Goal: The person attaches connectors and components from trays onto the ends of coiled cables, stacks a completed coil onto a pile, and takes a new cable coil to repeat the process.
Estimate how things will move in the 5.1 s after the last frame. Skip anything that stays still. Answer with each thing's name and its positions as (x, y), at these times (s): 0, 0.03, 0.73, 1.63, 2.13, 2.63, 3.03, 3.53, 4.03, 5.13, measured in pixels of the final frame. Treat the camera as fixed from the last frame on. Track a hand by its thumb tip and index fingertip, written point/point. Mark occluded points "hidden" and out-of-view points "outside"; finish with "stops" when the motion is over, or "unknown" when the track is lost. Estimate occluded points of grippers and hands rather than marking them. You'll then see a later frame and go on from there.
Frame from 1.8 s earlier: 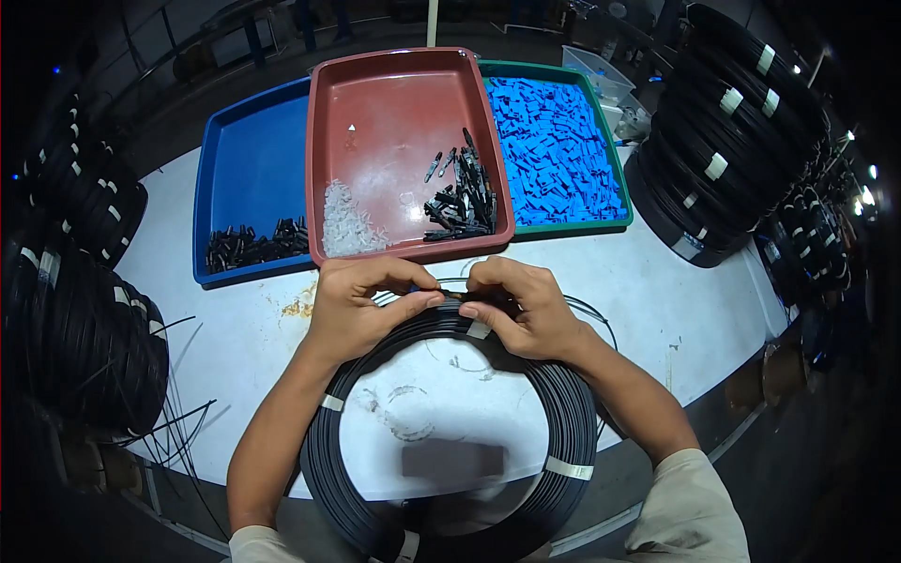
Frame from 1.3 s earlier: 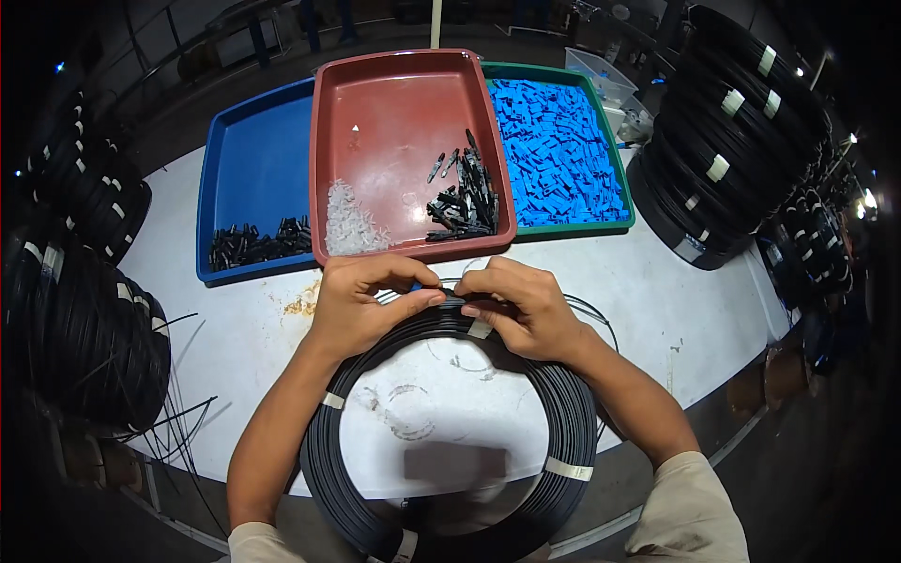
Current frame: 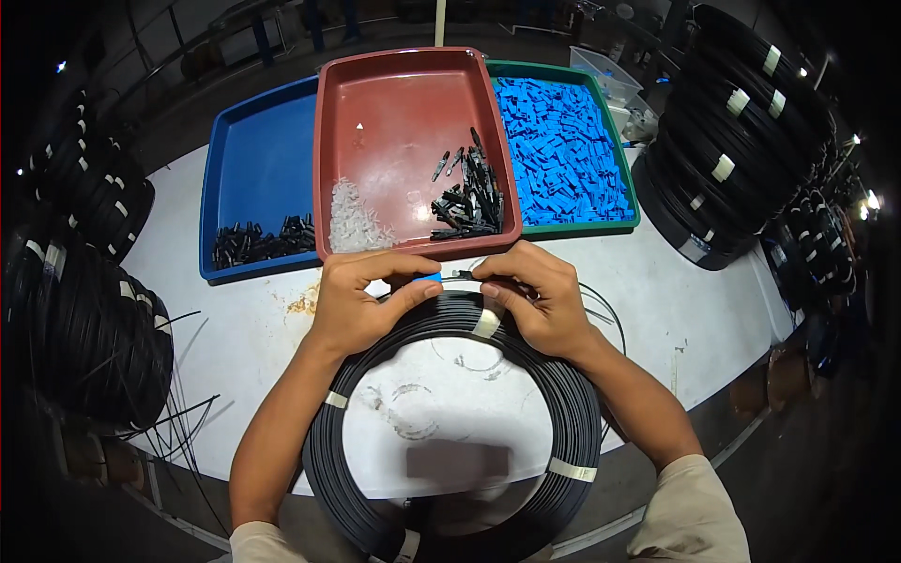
blue and black cable connector: (438, 277) (438, 277) (443, 285) (451, 293) (452, 286) (443, 284) (439, 301) (440, 307) (441, 314) (441, 300)
left hand: (430, 288)/(431, 265) (431, 290)/(431, 265) (440, 300)/(437, 266) (442, 306)/(439, 293) (437, 295)/(437, 279) (436, 296)/(430, 265) (439, 313)/(437, 262) (443, 319)/(445, 234) (441, 323)/(448, 241) (442, 305)/(448, 264)
right hand: (489, 289)/(481, 273) (489, 288)/(481, 273) (495, 294)/(477, 281) (479, 303)/(479, 283) (482, 292)/(486, 279) (483, 294)/(486, 284) (483, 307)/(483, 294) (498, 306)/(479, 291) (486, 309)/(471, 299) (485, 303)/(481, 292)

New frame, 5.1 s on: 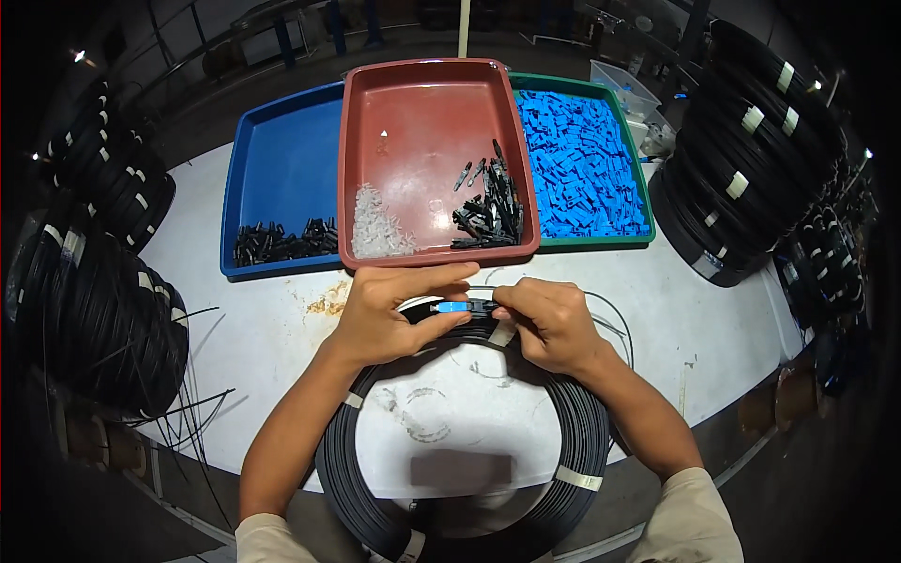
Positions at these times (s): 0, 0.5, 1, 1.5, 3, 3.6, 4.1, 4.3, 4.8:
blue and black cable connector: (459, 307) (476, 319) (485, 321) (486, 322) (490, 320) (488, 320) (492, 317) (486, 317) (487, 322)
left hand: (460, 312)/(468, 272) (469, 330)/(472, 319) (472, 331)/(482, 321) (474, 332)/(476, 324) (476, 334)/(477, 324) (473, 336)/(476, 327) (475, 336)/(479, 322) (469, 335)/(478, 330) (472, 342)/(478, 336)
right hand: (502, 312)/(499, 301) (499, 328)/(497, 309) (502, 326)/(502, 315) (499, 328)/(502, 314) (502, 325)/(504, 312) (496, 328)/(499, 315) (504, 324)/(499, 309) (492, 327)/(491, 312) (493, 336)/(493, 322)

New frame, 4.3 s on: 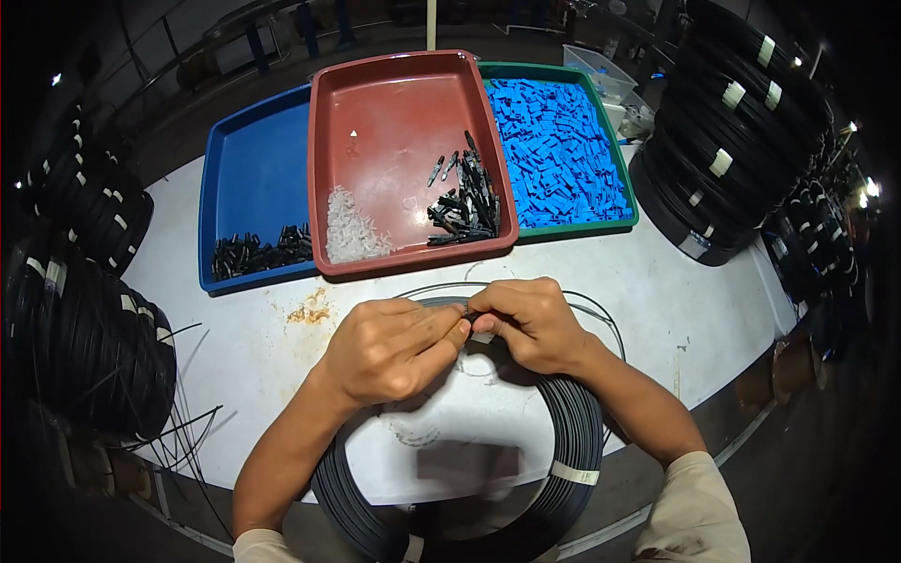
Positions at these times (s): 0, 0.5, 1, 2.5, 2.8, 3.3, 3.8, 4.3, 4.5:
left hand: (451, 335)/(459, 329) (455, 342)/(461, 336) (462, 337)/(459, 327) (453, 350)/(453, 344) (460, 327)/(459, 320) (460, 341)/(462, 332) (467, 337)/(463, 331) (466, 332)/(459, 329) (471, 337)/(465, 333)
right hand: (475, 325)/(473, 310) (476, 334)/(475, 319) (486, 335)/(481, 313) (494, 324)/(495, 321) (495, 321)/(493, 304) (493, 334)/(484, 312) (493, 328)/(491, 307) (488, 326)/(487, 302) (497, 329)/(496, 303)

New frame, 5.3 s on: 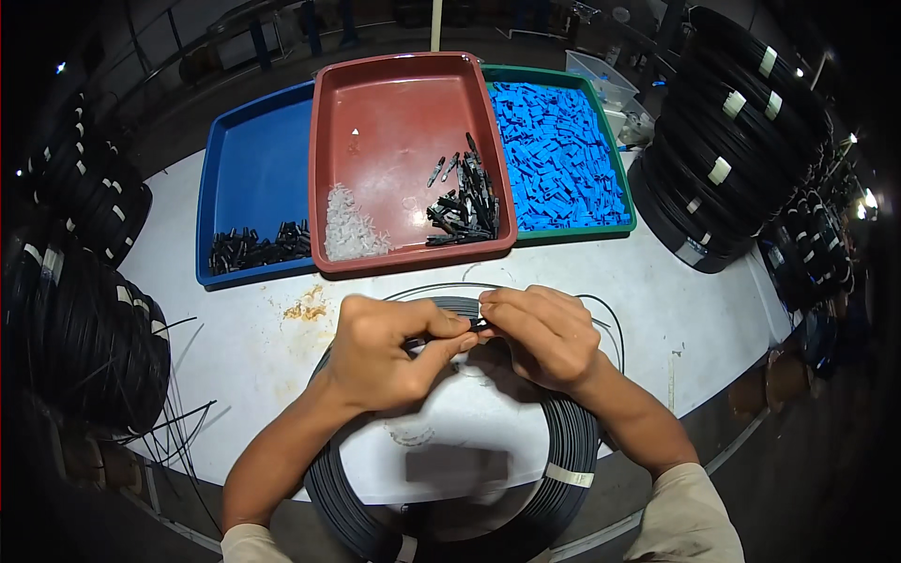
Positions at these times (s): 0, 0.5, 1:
right hand: (490, 332)/(491, 309) (486, 330)/(481, 318) (502, 346)/(490, 312)

